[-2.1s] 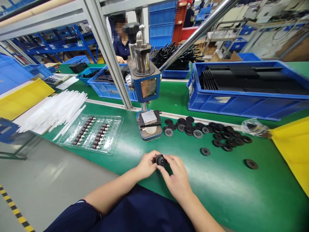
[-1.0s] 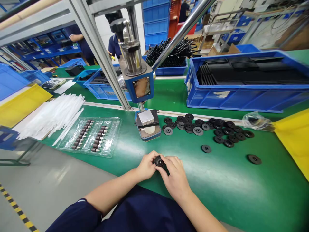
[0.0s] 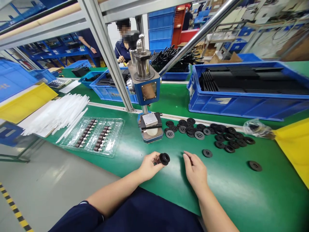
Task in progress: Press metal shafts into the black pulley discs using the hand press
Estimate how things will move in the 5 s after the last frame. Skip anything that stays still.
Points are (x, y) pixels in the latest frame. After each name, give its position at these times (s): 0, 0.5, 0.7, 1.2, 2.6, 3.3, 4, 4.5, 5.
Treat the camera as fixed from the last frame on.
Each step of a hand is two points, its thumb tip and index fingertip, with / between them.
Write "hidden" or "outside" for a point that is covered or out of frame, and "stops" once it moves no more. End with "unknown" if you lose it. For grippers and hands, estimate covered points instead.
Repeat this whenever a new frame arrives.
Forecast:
black pulley disc with shaft: (164, 159) (155, 146) (147, 122) (145, 112) (147, 110) (147, 110) (146, 112) (147, 112) (146, 115)
metal press lever with red knob: (200, 35) (200, 35) (200, 35) (200, 35) hidden hidden (195, 100) (192, 101) (193, 106)
left hand: (167, 165)/(163, 159) (154, 147)/(150, 141) (145, 123)/(142, 118) (151, 115)/(149, 110) (153, 114)/(153, 112) stops

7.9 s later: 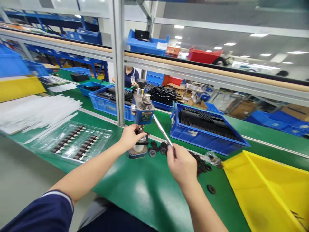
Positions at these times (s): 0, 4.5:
black pulley disc with shaft: (139, 131) (145, 160)
left hand: (146, 133)/(141, 131) (144, 153)/(145, 163)

